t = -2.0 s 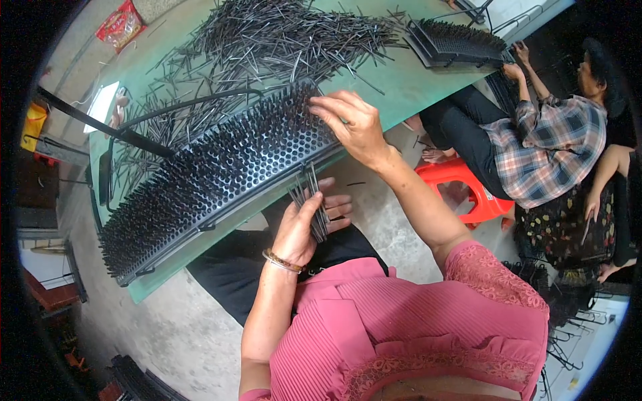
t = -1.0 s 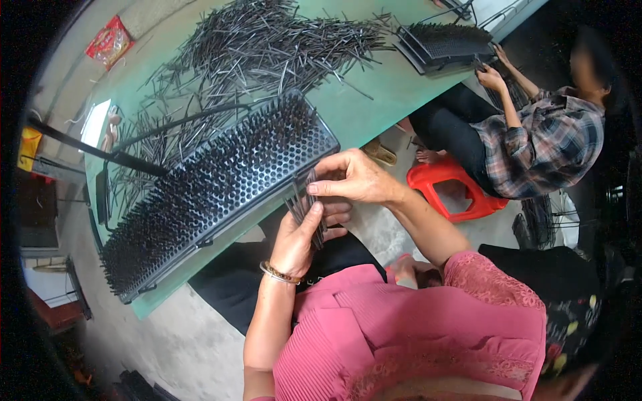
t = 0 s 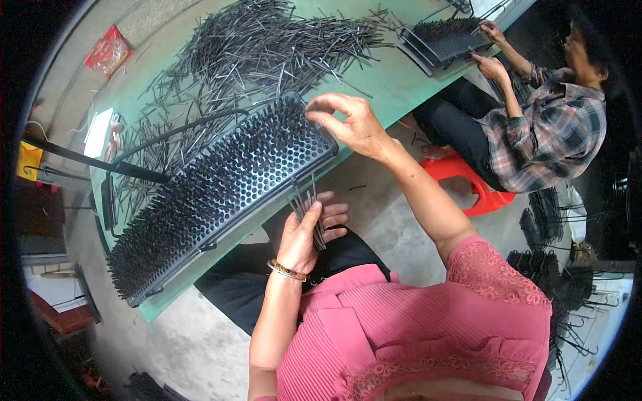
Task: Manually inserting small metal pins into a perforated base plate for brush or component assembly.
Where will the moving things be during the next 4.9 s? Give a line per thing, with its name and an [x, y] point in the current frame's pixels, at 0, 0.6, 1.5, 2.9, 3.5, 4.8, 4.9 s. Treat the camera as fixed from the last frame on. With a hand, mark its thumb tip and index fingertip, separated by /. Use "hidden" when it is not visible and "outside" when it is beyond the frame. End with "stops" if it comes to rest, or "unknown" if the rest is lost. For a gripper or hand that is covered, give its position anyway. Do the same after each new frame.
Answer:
small bundle of metal pins: [313, 215] [315, 214] [308, 232] [271, 240] [275, 243] [280, 239] [280, 239]
left hand: [317, 201]/[330, 196] [320, 201]/[334, 196] [319, 236]/[324, 228] [272, 238]/[285, 232] [277, 239]/[292, 228] [284, 239]/[298, 228] [285, 239]/[298, 228]
right hand: [313, 118]/[310, 108] [313, 127]/[315, 115] [327, 94]/[320, 88] [268, 217]/[266, 215] [243, 155]/[236, 145] [244, 178]/[225, 167] [243, 179]/[226, 168]

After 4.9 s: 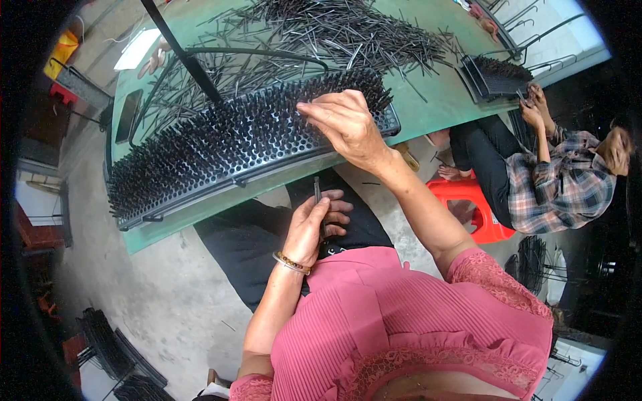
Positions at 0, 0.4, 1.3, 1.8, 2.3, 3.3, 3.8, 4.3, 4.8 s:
small bundle of metal pins: [318, 198] [319, 195] [337, 111] [334, 130] [330, 150] [335, 122] [338, 109] hidden hidden
left hand: [326, 198]/[338, 193] [324, 192]/[339, 183] [337, 199]/[342, 186] [337, 201]/[342, 189] [327, 173]/[327, 164] [340, 191]/[338, 174] [342, 195]/[340, 178] [343, 199]/[342, 182] [346, 202]/[344, 184]
right hand: [314, 123]/[303, 105] [314, 124]/[304, 108] [345, 99]/[342, 94] [341, 102]/[339, 94] [334, 130]/[329, 126] [338, 104]/[335, 95] [340, 105]/[338, 96] [340, 106]/[337, 96] [336, 110]/[335, 99]

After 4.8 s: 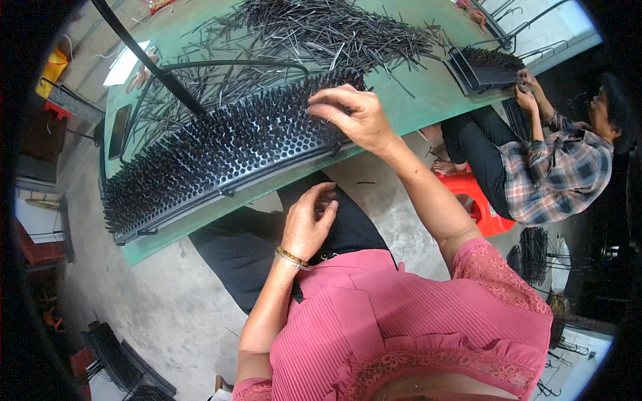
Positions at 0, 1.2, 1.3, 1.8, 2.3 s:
black perforated base plate with pins: [234, 149] [234, 149] [243, 144] [239, 138] [260, 101]
left hand: [334, 205]/[331, 186] [269, 169]/[271, 157] [258, 172]/[261, 161] [252, 181]/[258, 170] [243, 86]/[246, 71]
right hand: [315, 114]/[314, 102] [388, 91]/[384, 85] [379, 93]/[372, 89] [375, 86]/[354, 87] [359, 92]/[360, 89]

